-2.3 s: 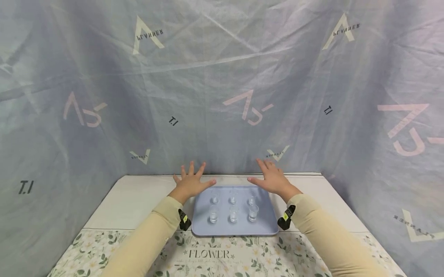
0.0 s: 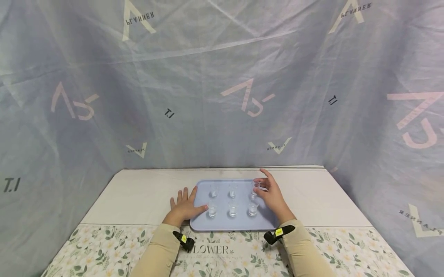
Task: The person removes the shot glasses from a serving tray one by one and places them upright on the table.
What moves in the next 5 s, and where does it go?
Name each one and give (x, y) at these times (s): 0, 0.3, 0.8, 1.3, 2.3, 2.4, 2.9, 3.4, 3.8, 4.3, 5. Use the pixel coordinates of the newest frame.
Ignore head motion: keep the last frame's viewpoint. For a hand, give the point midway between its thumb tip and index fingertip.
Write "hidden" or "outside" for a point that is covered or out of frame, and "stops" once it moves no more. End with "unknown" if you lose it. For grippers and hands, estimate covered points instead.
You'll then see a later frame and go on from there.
clear shot glass: (253, 192) (255, 189) (263, 187) (270, 184) (278, 186) (278, 186) (278, 188) stops
right hand: (258, 179) (259, 178) (266, 175) (274, 175) (283, 176) (283, 177) (283, 178) (282, 179) (282, 180) (280, 177) (272, 179)

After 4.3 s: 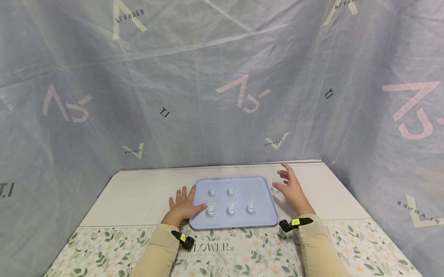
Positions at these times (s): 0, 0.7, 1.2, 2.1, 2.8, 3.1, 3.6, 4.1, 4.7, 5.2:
clear shot glass: (252, 205) (252, 205) (252, 205) (252, 205) (255, 201) (260, 198) (270, 193) (278, 186) (286, 182) (289, 179)
right hand: (278, 173) (269, 175) (258, 189) (252, 195) (256, 188) (260, 186) (270, 181) (280, 176) (289, 172) (293, 171)

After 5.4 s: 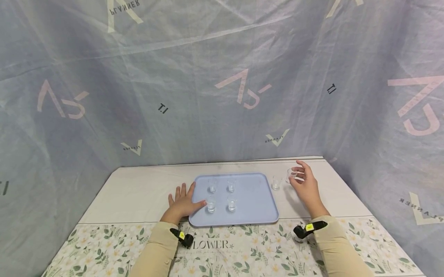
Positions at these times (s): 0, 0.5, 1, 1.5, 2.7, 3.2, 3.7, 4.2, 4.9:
right hand: (295, 169) (294, 171) (293, 173) (293, 174) (292, 175) (283, 165) (257, 165) (242, 170) (233, 175)

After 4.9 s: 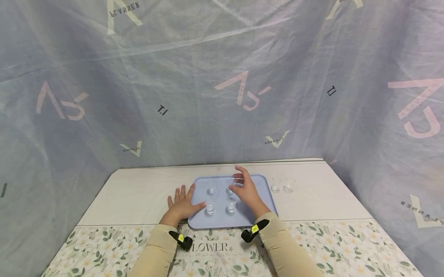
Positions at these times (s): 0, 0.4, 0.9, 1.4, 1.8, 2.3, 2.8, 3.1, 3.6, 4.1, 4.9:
clear shot glass: (230, 188) (231, 187) (232, 186) (239, 187) (249, 188) (262, 190) (273, 192) (277, 192) stops
right hand: (233, 177) (232, 179) (233, 177) (241, 176) (250, 177) (263, 180) (276, 182) (280, 182) (282, 182) (282, 184) (281, 186)

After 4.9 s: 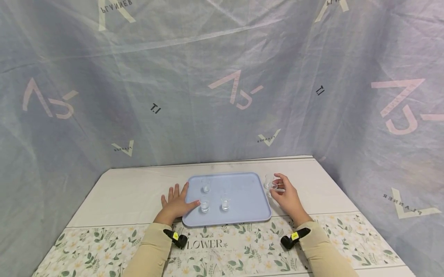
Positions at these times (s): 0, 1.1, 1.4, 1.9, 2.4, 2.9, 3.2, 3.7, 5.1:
clear shot glass: (225, 203) (225, 203) (225, 203) (225, 203) (225, 203) (226, 202) (226, 202) (228, 200) (264, 185)
right hand: (273, 183) (274, 178) (267, 175) (248, 177) (233, 185) (224, 193) (224, 194) (226, 191) (263, 174)

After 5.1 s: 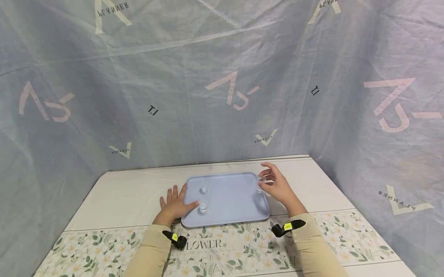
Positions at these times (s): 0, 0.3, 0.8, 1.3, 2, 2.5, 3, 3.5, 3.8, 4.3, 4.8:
clear shot glass: (262, 185) (268, 180) (279, 178) (284, 181) (283, 186) (282, 187) stops
right hand: (261, 173) (269, 171) (280, 169) (285, 172) (284, 176) (284, 177) (284, 178) (283, 178) (283, 176) (276, 165) (244, 170)

